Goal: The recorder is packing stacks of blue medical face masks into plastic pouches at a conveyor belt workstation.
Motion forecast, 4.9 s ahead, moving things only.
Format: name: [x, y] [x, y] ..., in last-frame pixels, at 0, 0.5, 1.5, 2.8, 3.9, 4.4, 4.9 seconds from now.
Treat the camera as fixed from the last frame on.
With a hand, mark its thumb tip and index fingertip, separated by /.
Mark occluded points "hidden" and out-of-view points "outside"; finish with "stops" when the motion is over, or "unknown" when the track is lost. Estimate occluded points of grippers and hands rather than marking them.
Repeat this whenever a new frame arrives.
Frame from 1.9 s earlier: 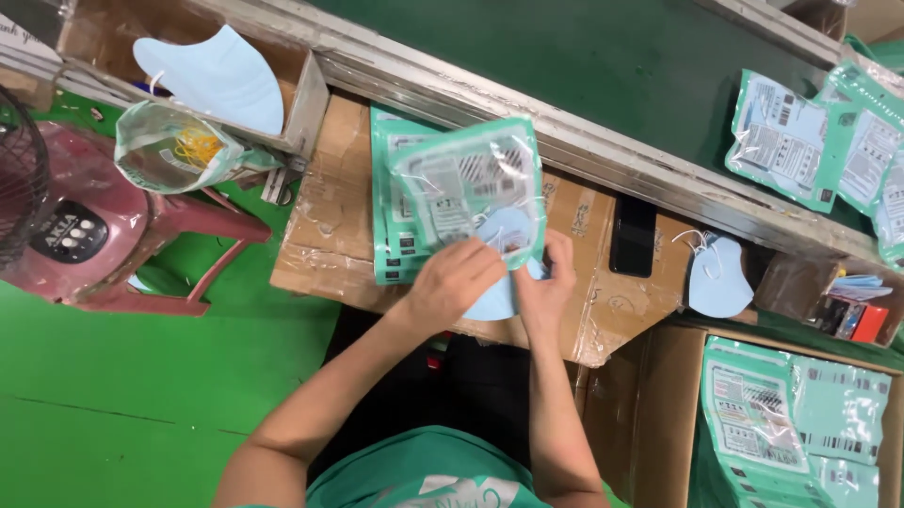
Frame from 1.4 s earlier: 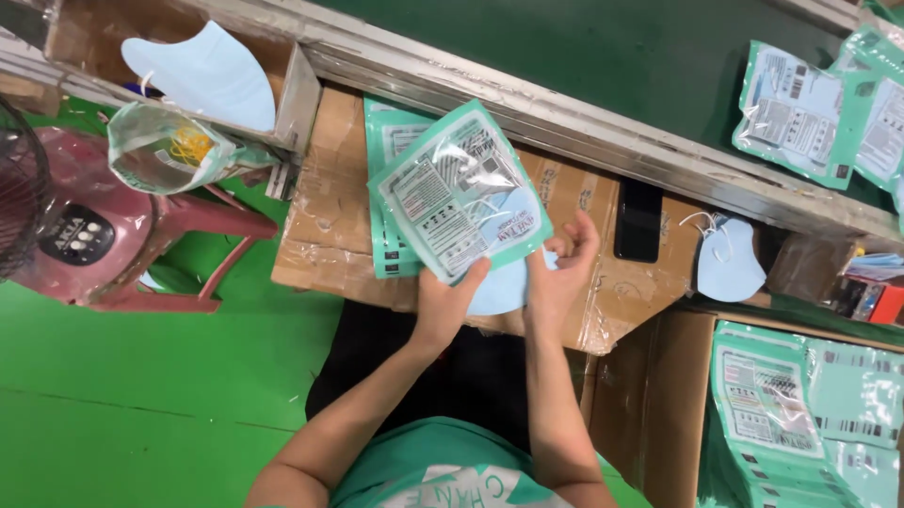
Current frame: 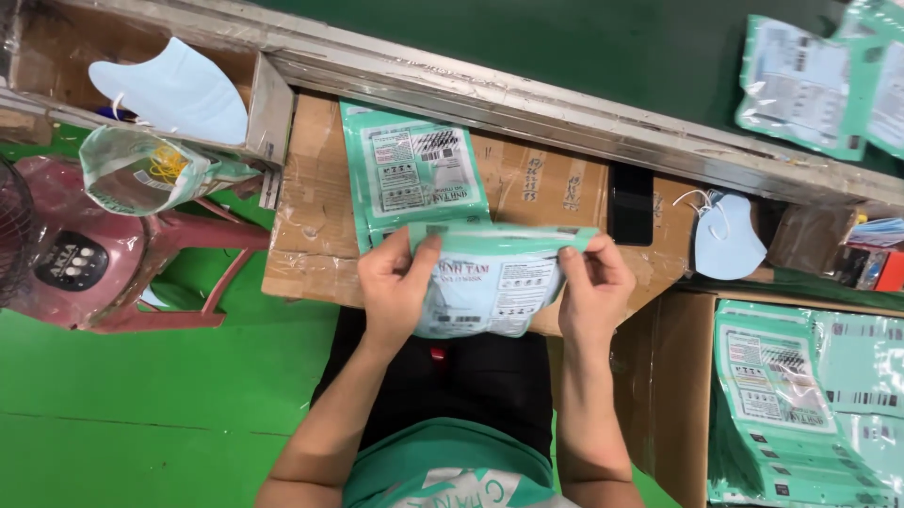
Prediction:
green plastic mask pouch: [494, 278] [504, 289] [735, 70] stops
stack of blue face masks: hidden [402, 9] outside [577, 262] [543, 242] [471, 249] [528, 256]
green plastic mask pouch: [420, 169] [420, 169] [420, 169] [420, 169] [421, 179] [422, 177] [522, 181]
left hand: [435, 241]/[440, 230] [476, 267]/[476, 256] outside [553, 286]/[554, 215] [426, 226]/[434, 213] [434, 219]/[440, 209] [468, 246]/[443, 216]
right hand: [564, 248]/[567, 245] [555, 254]/[557, 251] [543, 199]/[552, 167] [545, 281]/[637, 226] [570, 241]/[573, 218] [485, 232]/[483, 226] [542, 235]/[551, 221]

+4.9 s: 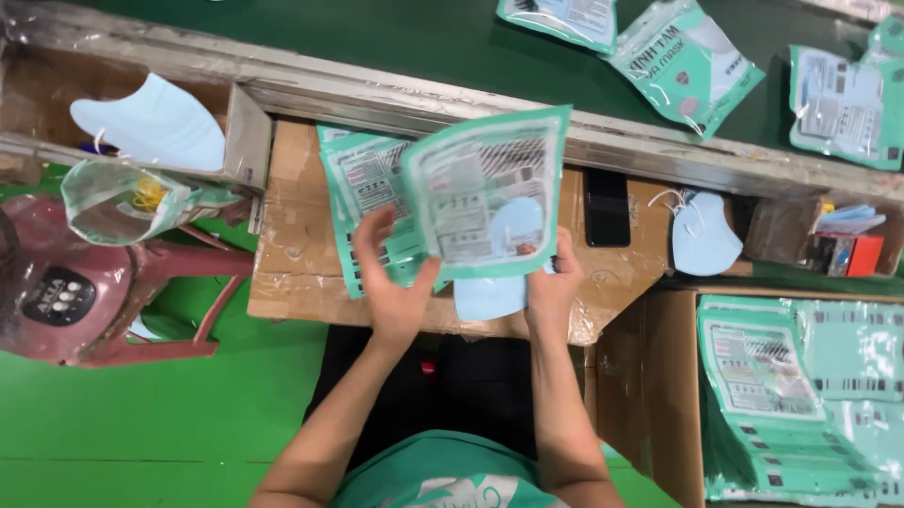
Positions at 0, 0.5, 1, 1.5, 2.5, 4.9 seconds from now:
stack of blue face masks: [501, 264] [483, 234] [490, 279] [462, 319] [483, 325] hidden
green plastic mask pouch: [487, 190] [446, 202] [482, 280] [454, 311] [476, 312] [737, 53]
left hand: [442, 258]/[414, 229] [468, 264]/[457, 250] [495, 292]/[500, 263] [421, 276]/[426, 266] [475, 300]/[475, 292] unknown
right hand: [516, 242]/[524, 228] [496, 278]/[488, 266] [515, 300]/[529, 271] [542, 271]/[543, 265] [502, 290]/[503, 287] [507, 222]/[502, 217]

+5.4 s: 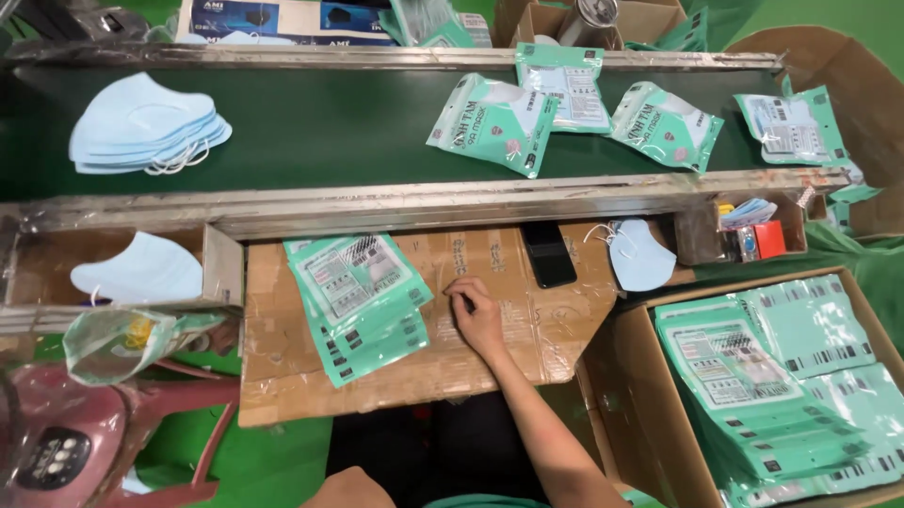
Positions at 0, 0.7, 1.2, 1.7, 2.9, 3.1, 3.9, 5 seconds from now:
stack of blue face masks: [147, 127] [147, 127] [313, 138] [530, 319] [453, 303] [404, 317] [436, 326] [429, 338]
green plastic mask pouch: [359, 279] [359, 279] [359, 279] [359, 279] [351, 283] [345, 281] [395, 270] [421, 340]
right hand: [456, 294]/[452, 291] [459, 302]/[454, 300] [471, 303]/[468, 292] [513, 337]/[520, 307] [487, 297]/[478, 286] [427, 301]/[425, 292] [455, 313]/[459, 307] [463, 357]/[465, 327]

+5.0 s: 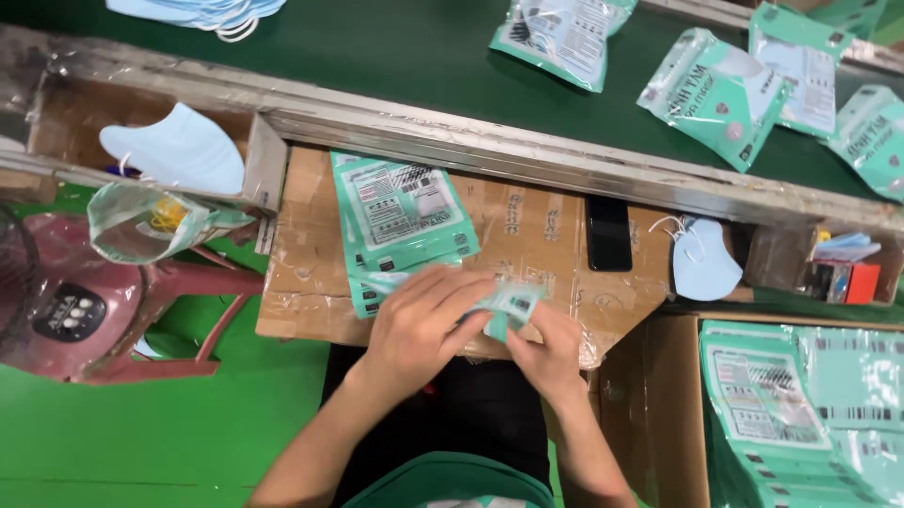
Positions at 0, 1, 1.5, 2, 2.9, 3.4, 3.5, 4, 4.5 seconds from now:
stack of blue face masks: [487, 301] [486, 340] [481, 340] [496, 322] hidden hidden hidden hidden hidden
green plastic mask pouch: [473, 296] [490, 333] [487, 327] [502, 312] [663, 131] stops
stack of blue face masks: [212, 11] [212, 11] [212, 11] [212, 11] [469, 109] [562, 284] [555, 289] [545, 289] [497, 260]
left hand: [477, 305]/[475, 271] [456, 312]/[454, 307] [467, 316]/[464, 310] [473, 307]/[467, 292] [480, 159]/[487, 132] [531, 331]/[521, 246] [528, 331]/[518, 249] [518, 309]/[515, 261] [423, 245]/[430, 236]
right hand: [503, 316]/[514, 287] [551, 283]/[549, 289] [508, 306]/[512, 303] [511, 299]/[519, 291] [555, 270]/[586, 230] [535, 313]/[592, 258] [534, 309]/[587, 263] [541, 307]/[551, 282] [511, 257]/[510, 238]

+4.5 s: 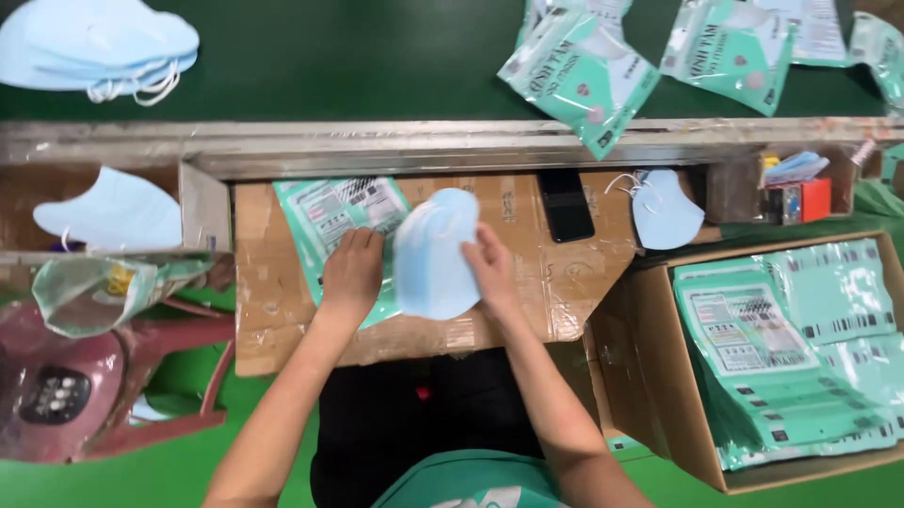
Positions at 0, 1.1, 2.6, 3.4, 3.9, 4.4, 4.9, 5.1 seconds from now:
stack of blue face masks: [438, 254] [419, 288] [385, 374] [380, 400] [345, 430] [316, 448] [365, 273] [378, 226]
green plastic mask pouch: [350, 223] [386, 224] [409, 338] [407, 363] [375, 392] [331, 421] [268, 429] [384, 217]
left hand: [375, 253]/[380, 243] [411, 288]/[405, 274] [414, 322]/[415, 309] [399, 322]/[394, 315] [405, 335]/[397, 332] [409, 341]/[392, 338] [402, 335]/[386, 325] [315, 301]/[259, 268]
right hand: [464, 246]/[461, 227] [450, 265]/[462, 243] [491, 278]/[495, 254] [501, 262]/[502, 265] [468, 295]/[472, 294] [466, 305]/[471, 301] [437, 300]/[439, 297] [501, 197]/[499, 196]

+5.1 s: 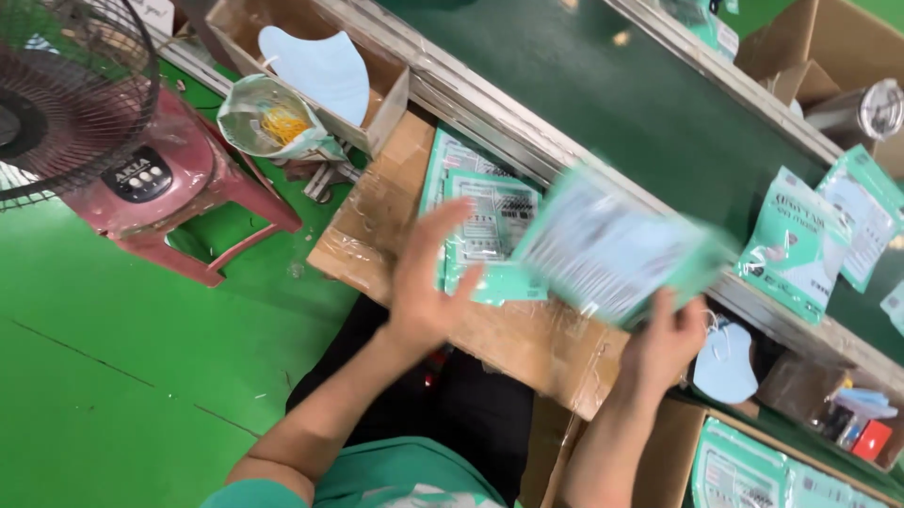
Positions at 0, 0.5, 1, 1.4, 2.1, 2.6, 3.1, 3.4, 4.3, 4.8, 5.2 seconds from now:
stack of blue face masks: [614, 251] [850, 276] stops
green plastic mask pouch: [621, 247] [850, 276] stops
stack of blue face masks: hidden hidden outside outside [672, 285] [631, 359] [615, 359] [613, 357] [626, 322] [517, 290] [552, 307]
green plastic mask pouch: [494, 233] [494, 215] [484, 208] [510, 215] [510, 215] [510, 215] [510, 215] [510, 215] [490, 208] [498, 219] [530, 235]
stack of empty green pouches: [477, 219] [484, 217] [479, 221] [501, 233] stops
left hand: [485, 268]/[473, 214] [438, 217]/[420, 190] [454, 215]/[428, 166] [521, 132]/[518, 59] [622, 318]/[650, 312] [564, 382]/[593, 299] [561, 382]/[581, 310] [565, 379]/[581, 304] [470, 252]/[479, 247] [495, 262]/[504, 250] [527, 307]/[529, 295]
right hand: [660, 289]/[660, 287] [539, 260]/[543, 246] [546, 260]/[546, 243] [553, 272]/[553, 250] [629, 321]/[696, 299] [581, 378]/[639, 337] [557, 368]/[632, 336] [550, 369]/[632, 339] [622, 334]/[625, 321] [526, 283]/[527, 272] [552, 303]/[564, 293]

